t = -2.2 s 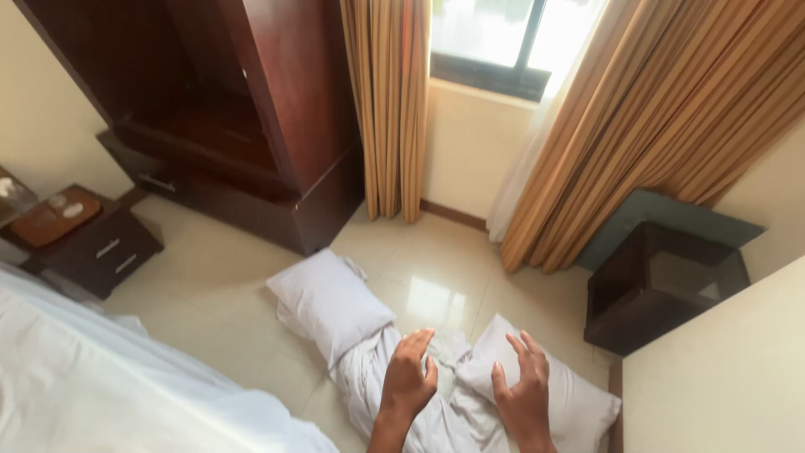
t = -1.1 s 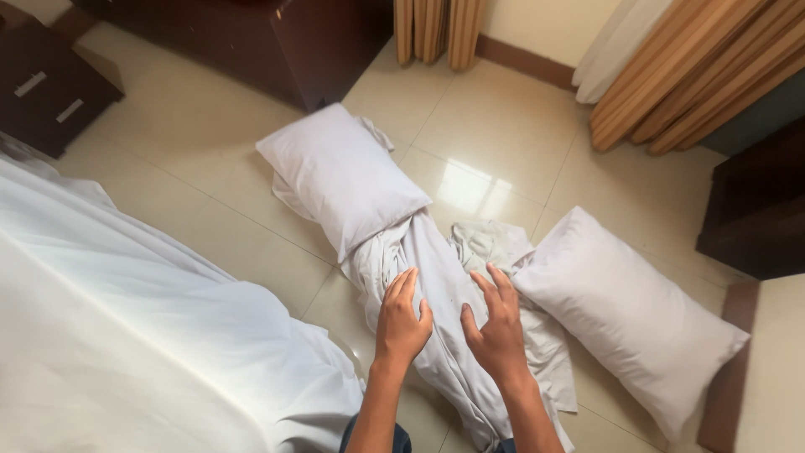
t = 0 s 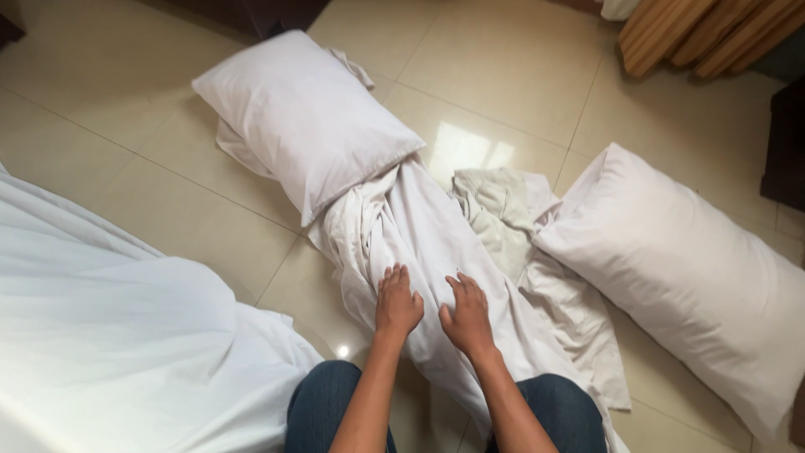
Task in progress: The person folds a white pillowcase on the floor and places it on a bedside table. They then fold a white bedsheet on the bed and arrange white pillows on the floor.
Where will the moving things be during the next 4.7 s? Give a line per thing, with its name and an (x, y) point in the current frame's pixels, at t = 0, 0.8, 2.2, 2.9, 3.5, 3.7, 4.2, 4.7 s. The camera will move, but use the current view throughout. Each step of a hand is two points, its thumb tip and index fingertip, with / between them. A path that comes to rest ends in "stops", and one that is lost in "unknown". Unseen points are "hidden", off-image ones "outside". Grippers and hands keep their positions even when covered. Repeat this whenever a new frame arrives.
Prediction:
white bedsheet: (425, 258) (441, 268) (426, 277) (421, 270) (438, 276) (439, 276) (422, 274) (409, 221)
left hand: (415, 293)/(402, 266) (429, 296)/(406, 268) (435, 307)/(425, 287) (433, 284)/(415, 256) (442, 285)/(425, 288) (436, 294)/(432, 291) (446, 292)/(438, 291) (430, 285)/(426, 284)
right hand: (444, 306)/(450, 277) (462, 331)/(457, 304) (454, 326)/(449, 312) (462, 307)/(454, 281) (463, 318)/(451, 289) (461, 314)/(452, 287) (455, 302)/(444, 276) (446, 296)/(444, 267)

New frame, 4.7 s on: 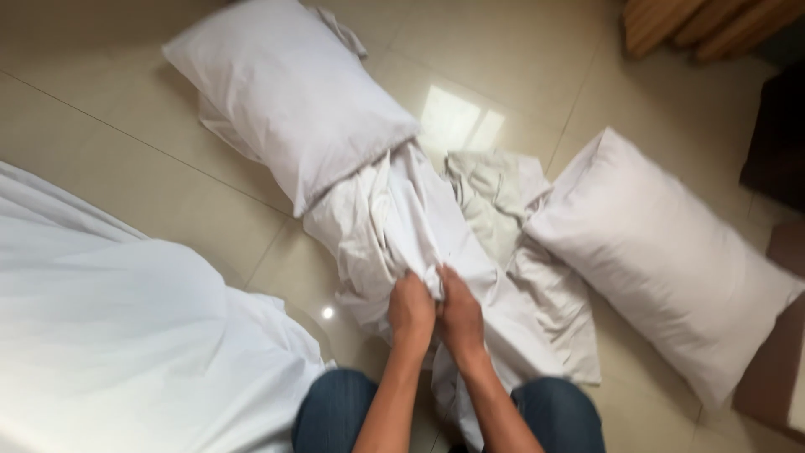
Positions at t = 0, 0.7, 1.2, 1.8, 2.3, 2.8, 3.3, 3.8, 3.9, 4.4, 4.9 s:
white bedsheet: (418, 252) (414, 269) (501, 310) hidden hidden hidden hidden outside outside outside outside
left hand: (426, 283)/(421, 281) (379, 312)/(386, 280) unknown
right hand: (442, 296)/(441, 267) (534, 319)/(504, 246) unknown

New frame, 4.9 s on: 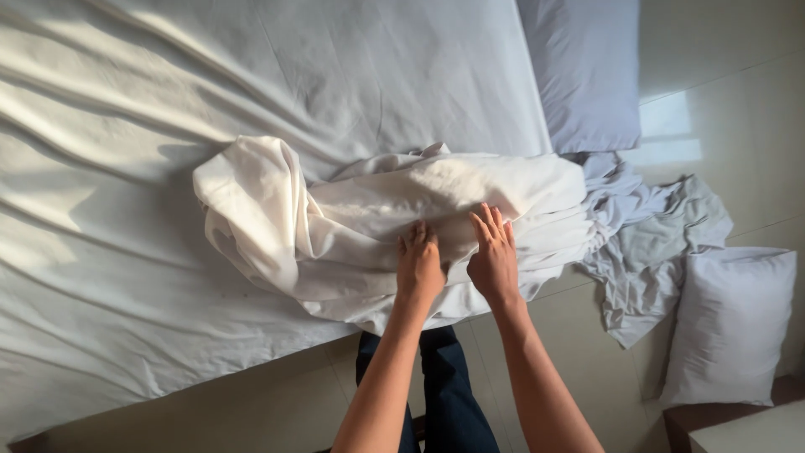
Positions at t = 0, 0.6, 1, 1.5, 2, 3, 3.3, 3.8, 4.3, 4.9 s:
white bedsheet: (396, 233) (397, 233) (373, 235) (300, 232) (310, 232) (393, 216) (393, 216) (400, 211) (402, 224) (369, 219)
left hand: (446, 261)/(428, 223) (437, 245)/(441, 220) (418, 214)/(426, 183) (50, 189)/(24, 141) (34, 212)/outside (487, 264)/(476, 229) (505, 260)/(501, 224) (481, 256)/(488, 246) (461, 271)/(473, 255) (322, 268)/(331, 247)
right hand: (487, 255)/(473, 215) (479, 233)/(472, 207) (468, 211)/(463, 176) (128, 153)/(86, 106) (58, 202)/(8, 168) (519, 267)/(521, 242) (533, 267)/(537, 232) (538, 265)/(533, 241) (525, 282)/(526, 248) (389, 261)/(377, 229)

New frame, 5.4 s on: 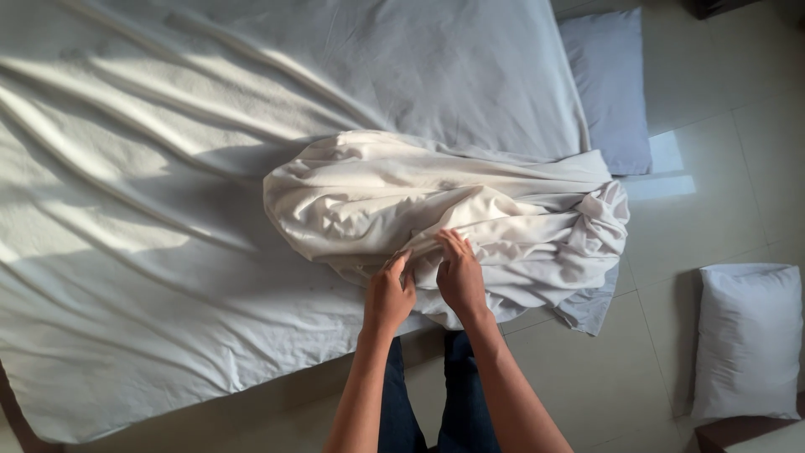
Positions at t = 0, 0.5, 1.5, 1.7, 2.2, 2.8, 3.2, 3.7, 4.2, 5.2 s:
left hand: (408, 271)/(409, 249) (452, 275)/(447, 249) (459, 295)/(450, 254) (438, 311)/(434, 268) (509, 415)/(517, 369) outside outside outside/(183, 441) (300, 402)/(309, 359) (356, 298)/(363, 273)
right hand: (452, 262)/(438, 237) (525, 280)/(518, 255) (534, 319)/(540, 280) (493, 356)/(508, 319) outside outside outside outside outside/(384, 427) (371, 316)/(383, 291)

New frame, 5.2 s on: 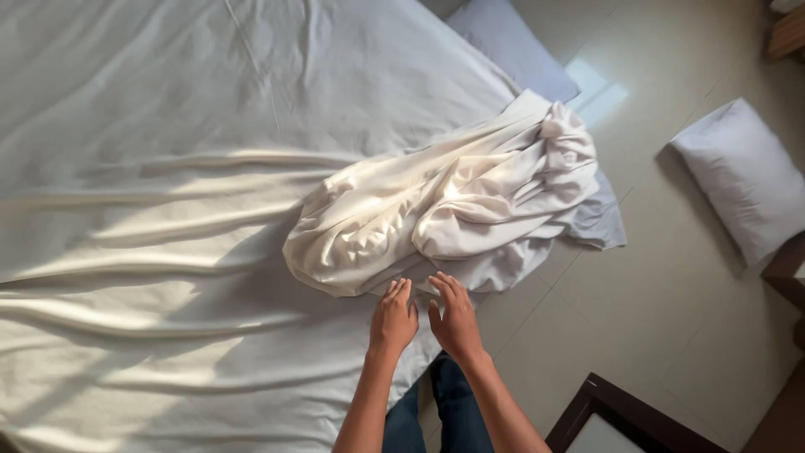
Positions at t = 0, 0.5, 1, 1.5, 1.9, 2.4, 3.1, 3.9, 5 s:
white bedsheet: (447, 208) (441, 207) (436, 210) (412, 215) (412, 224) (427, 235) (421, 242) (415, 263) (420, 244)
left hand: (413, 303)/(407, 280) (413, 295)/(409, 279) (391, 292)/(397, 273) (334, 313)/(338, 297) (305, 347)/(308, 328) (377, 332)/(373, 302) (421, 326)/(426, 309) (283, 425)/(297, 410) (445, 345)/(446, 323)
right hand: (434, 305)/(432, 278) (430, 292)/(430, 262) (428, 288)/(424, 264) (373, 310)/(365, 287) (339, 338)/(333, 319) (418, 327)/(412, 310) (454, 325)/(439, 300) (323, 423)/(312, 395) (490, 347)/(500, 314)

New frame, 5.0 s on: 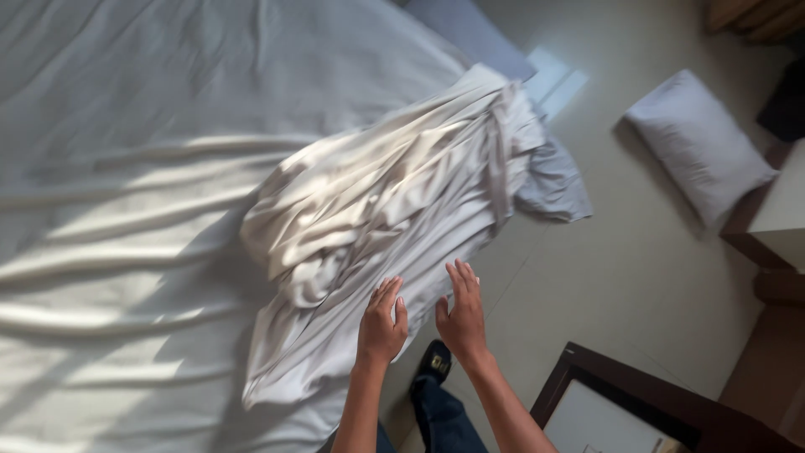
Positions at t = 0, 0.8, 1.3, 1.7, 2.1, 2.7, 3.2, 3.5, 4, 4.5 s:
white bedsheet: (390, 226) (390, 226) (390, 226) (390, 226) (393, 199) (404, 185) (401, 200) stops
left hand: (400, 299)/(401, 278) (491, 154)/(482, 129) (486, 97)/(468, 73) (503, 104)/(478, 90) (498, 129)/(487, 113) (568, 169)/(560, 158) (558, 257)/(554, 246) (540, 200)/(523, 185) (558, 60)/(533, 40) outside
right hand: (445, 297)/(450, 264) (527, 146)/(528, 115) (517, 76)/(509, 50) (518, 84)/(492, 67) (512, 111)/(494, 104) (590, 152)/(568, 145) (579, 236)/(556, 231) (557, 189)/(541, 178) (581, 39)/(568, 8) outside

